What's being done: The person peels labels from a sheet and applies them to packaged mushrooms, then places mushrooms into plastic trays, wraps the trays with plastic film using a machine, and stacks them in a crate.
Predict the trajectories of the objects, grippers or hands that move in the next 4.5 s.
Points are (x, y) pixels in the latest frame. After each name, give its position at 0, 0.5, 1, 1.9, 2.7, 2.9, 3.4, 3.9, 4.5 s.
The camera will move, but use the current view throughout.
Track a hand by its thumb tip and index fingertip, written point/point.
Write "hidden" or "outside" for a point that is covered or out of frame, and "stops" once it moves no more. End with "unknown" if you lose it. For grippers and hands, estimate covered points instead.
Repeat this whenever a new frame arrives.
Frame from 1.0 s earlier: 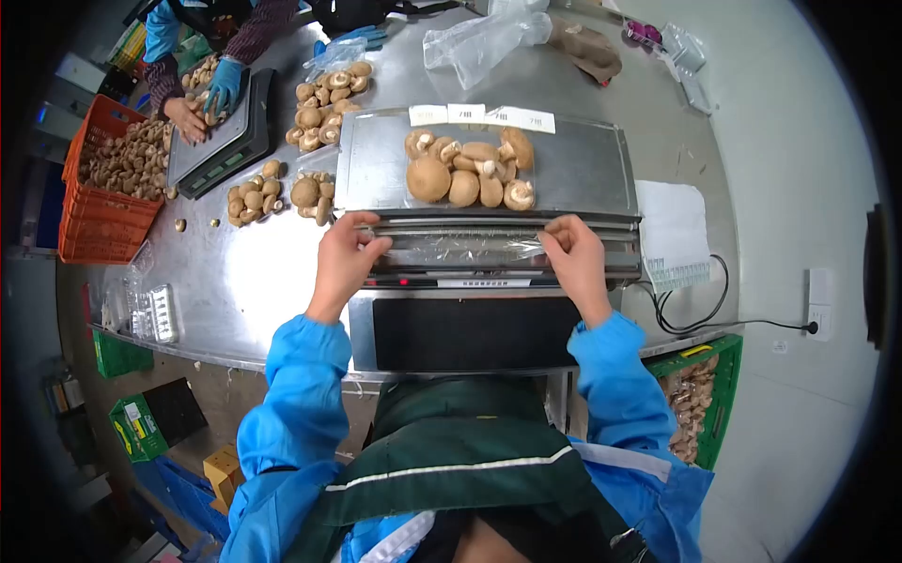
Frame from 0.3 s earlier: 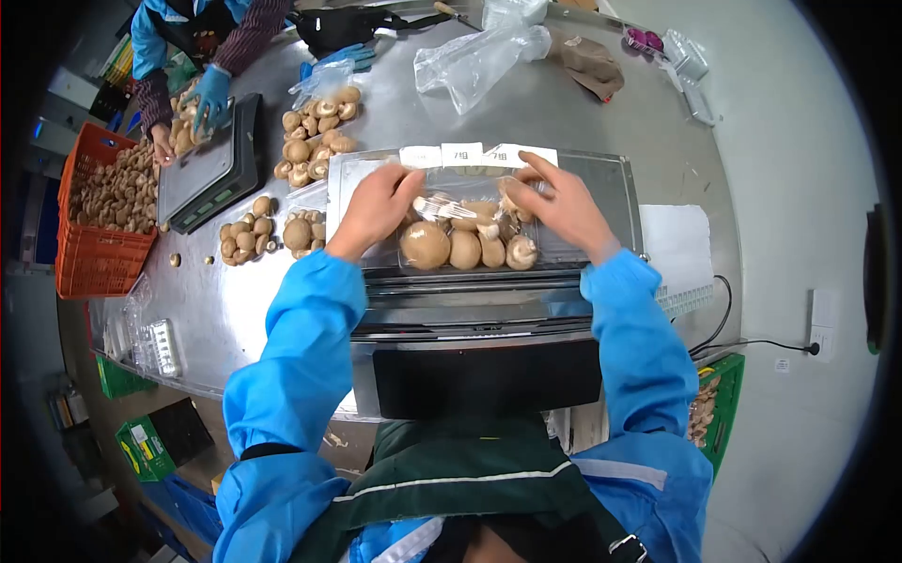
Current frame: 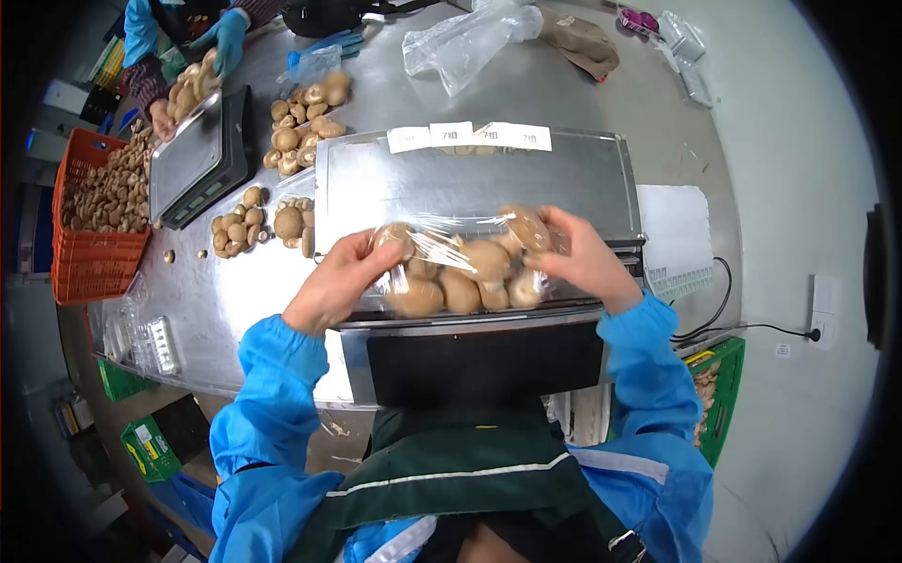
clear tray of brown mushrooms: (464, 263) (478, 401) (460, 416) (672, 430) (681, 401) stops
clear tray of large brown mushrooms: (192, 89) (192, 89) (192, 89) (192, 89) (192, 89) (192, 89) (448, 209) (460, 199) (460, 199)
clear plastic wrapping film: (462, 248) (481, 270) (481, 270) (481, 270) (481, 270) (481, 270) (481, 270) (461, 285) (453, 162)
left hand: (401, 251)/(411, 245) (429, 382)/(434, 394) (419, 406)/(423, 411) (637, 446)/(645, 425) (442, 297)/(438, 283) (281, 191)/(273, 172) (385, 228)/(375, 210) (368, 314)/(352, 284) (396, 148)/(392, 152)
right hand: (524, 263)/(523, 222) (525, 403)/(518, 377) (517, 406)/(515, 398) (674, 445)/(672, 433) (694, 387)/(701, 381) (605, 266)/(602, 245) (530, 206)/(533, 172) (561, 287)/(560, 283) (506, 141)/(510, 118)

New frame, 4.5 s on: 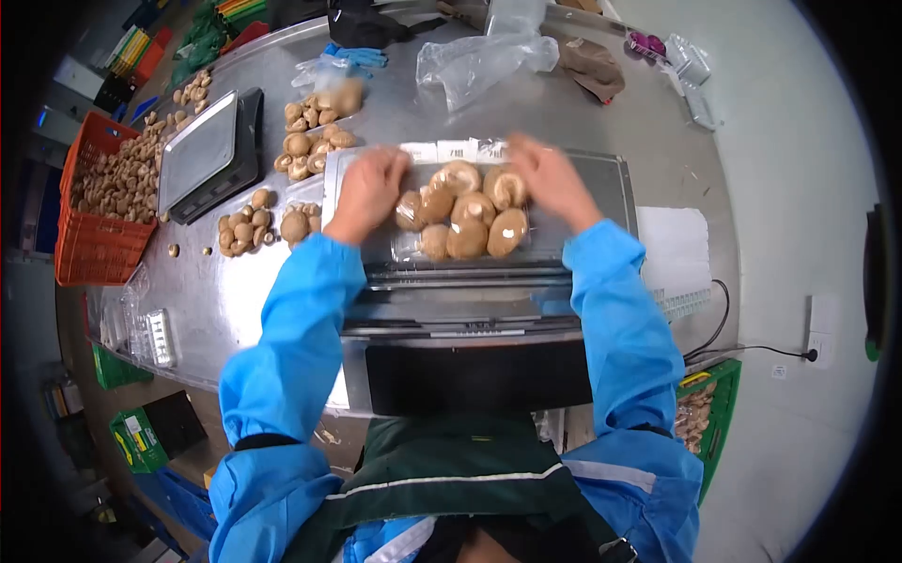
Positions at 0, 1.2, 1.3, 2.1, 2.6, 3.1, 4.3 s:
clear tray of large brown mushrooms: (462, 211) (471, 427) (468, 427) (579, 434) (659, 475) hidden hidden
clear plastic wrapping film: (458, 176) (494, 278) (494, 278) (494, 278) (494, 278) (494, 278) hidden
left hand: (404, 158)/(400, 162) (380, 417)/(386, 433) (425, 429)/(425, 426) (538, 423)/(542, 407) (603, 462)/(607, 445) (567, 438)/(571, 421) (288, 317)/(288, 327)
right hand: (510, 157)/(515, 135) (546, 415)/(546, 412) (503, 424)/(500, 416) (578, 480)/(579, 439) (665, 484)/(664, 478) (668, 468)/(680, 463) (324, 213)/(329, 211)

